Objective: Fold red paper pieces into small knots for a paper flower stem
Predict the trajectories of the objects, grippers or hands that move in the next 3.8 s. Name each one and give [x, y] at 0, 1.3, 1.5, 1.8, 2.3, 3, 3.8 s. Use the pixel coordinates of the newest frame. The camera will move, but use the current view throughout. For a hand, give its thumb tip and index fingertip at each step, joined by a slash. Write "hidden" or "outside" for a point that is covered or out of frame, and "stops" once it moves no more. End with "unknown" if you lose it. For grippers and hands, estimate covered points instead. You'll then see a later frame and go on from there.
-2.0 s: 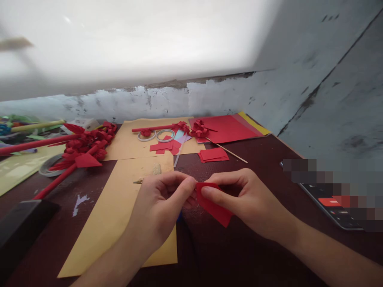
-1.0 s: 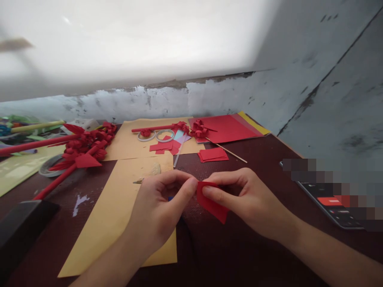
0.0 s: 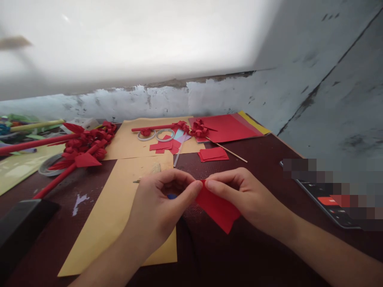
small folded red paper piece: [218, 206] [216, 187] [209, 178] [204, 171] [203, 175] [196, 168] [202, 189]
left hand: [200, 182]/[198, 188] [216, 213]/[227, 214] [214, 202]/[220, 202] [209, 194]/[212, 192] [209, 195]/[214, 197] [201, 185]/[201, 186] [200, 185]/[202, 181]
right hand: [200, 188]/[210, 205] [205, 174]/[202, 175] [205, 178]/[207, 183] [204, 179]/[210, 188] [203, 182]/[211, 191] [203, 189]/[197, 174] [207, 180]/[201, 178]

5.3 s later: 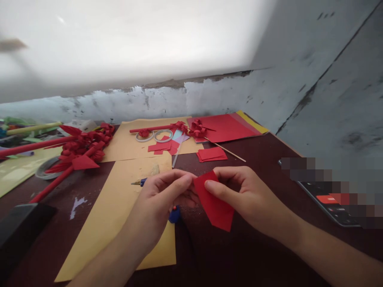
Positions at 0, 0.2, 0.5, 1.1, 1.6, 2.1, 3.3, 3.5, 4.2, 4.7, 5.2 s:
small folded red paper piece: [215, 201] [215, 202] [215, 205] [217, 206] [216, 207] [217, 206] [214, 208] [214, 208] [212, 207] [212, 210] [213, 212]
left hand: [196, 173]/[199, 181] [200, 178]/[201, 184] [205, 183]/[203, 188] [211, 192]/[202, 189] [212, 196]/[203, 190] [202, 182]/[201, 193] [201, 184]/[199, 193] [201, 182]/[199, 194] [199, 183]/[197, 194] stops
right hand: [200, 192]/[206, 198] [200, 194]/[206, 198] [200, 201]/[212, 207] [200, 187]/[213, 205] [199, 193]/[215, 206] [198, 198]/[208, 207] [198, 196]/[214, 208] [199, 196]/[207, 206] [199, 198]/[209, 207] [198, 200]/[212, 209] [198, 198]/[216, 211]

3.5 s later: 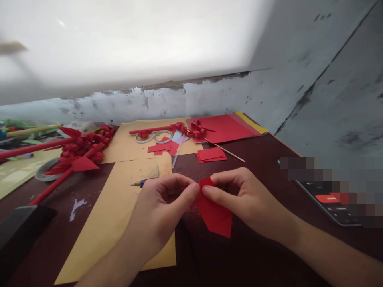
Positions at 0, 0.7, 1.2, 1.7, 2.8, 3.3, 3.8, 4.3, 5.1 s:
small folded red paper piece: [214, 208] [212, 208] [212, 210] [213, 213] [216, 203] [212, 207] [206, 204] [206, 208] [209, 204]
left hand: [201, 183]/[199, 195] [198, 184]/[197, 195] [195, 184]/[196, 194] [196, 185]/[196, 195] [199, 190]/[197, 201] [198, 187]/[197, 198] [199, 184]/[197, 195] stops
right hand: [198, 197]/[207, 206] [199, 199]/[208, 208] [198, 200]/[211, 210] [197, 199]/[216, 211] [201, 188]/[205, 197] [201, 181]/[205, 182] [204, 185]/[201, 187] [207, 194]/[199, 193] [203, 185]/[196, 182]

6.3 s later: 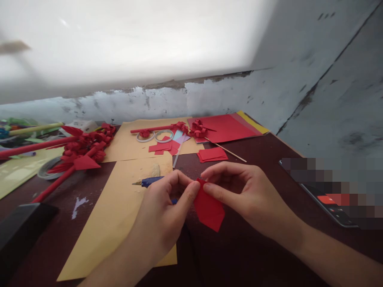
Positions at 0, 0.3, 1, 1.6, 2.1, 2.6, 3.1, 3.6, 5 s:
left hand: [198, 180]/[194, 196] [199, 180]/[195, 197] [199, 181]/[198, 194] [199, 181]/[199, 194] [203, 184]/[202, 195] [196, 186]/[203, 189] [198, 180]/[203, 188] [204, 187]/[204, 186] [198, 184]/[202, 189]
right hand: [200, 192]/[201, 180] [201, 195]/[202, 178] [199, 192]/[201, 179] [200, 194]/[203, 181] [199, 202]/[202, 184] [198, 199]/[200, 187] [200, 197]/[203, 183] [200, 187]/[201, 183] [196, 202]/[197, 187]

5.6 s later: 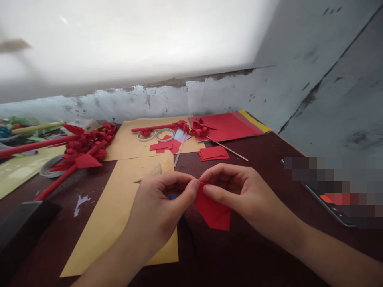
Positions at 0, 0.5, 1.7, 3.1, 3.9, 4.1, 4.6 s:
small folded red paper piece: [212, 207] [211, 204] [209, 196] [218, 201] [217, 204] [217, 199] [218, 196]
left hand: [198, 182]/[203, 185] [198, 183]/[203, 186] [197, 182]/[200, 193] [197, 193]/[201, 199] [199, 193]/[202, 203] [199, 192]/[204, 199] [195, 199]/[203, 205]
right hand: [200, 192]/[200, 184] [201, 190]/[203, 179] [203, 189]/[202, 174] [204, 200]/[214, 182] [202, 201]/[210, 180] [203, 194]/[213, 177] [203, 198]/[213, 176]

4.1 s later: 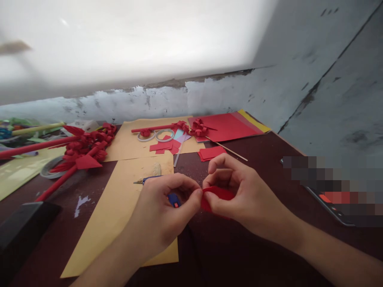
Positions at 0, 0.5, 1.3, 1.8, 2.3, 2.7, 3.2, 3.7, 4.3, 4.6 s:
small folded red paper piece: [217, 199] [218, 196] [217, 200] [220, 184] [202, 165] [202, 171] [201, 174] [199, 169] [207, 175] [201, 172]
left hand: [199, 192]/[203, 199] [195, 198]/[202, 205] [200, 196]/[204, 204] [198, 195]/[211, 192] [193, 175]/[188, 174] [196, 175]/[192, 172] [193, 172]/[190, 173] [193, 175]/[193, 171] [191, 181]/[199, 179] [185, 175]/[191, 160]
right hand: [203, 194]/[213, 177] [203, 198]/[212, 176] [201, 208]/[211, 185] [206, 186]/[217, 169] [210, 167]/[213, 166] [208, 170]/[217, 163] [207, 178]/[214, 166] [207, 172]/[208, 167] [220, 164]/[213, 167] [217, 166]/[214, 159]

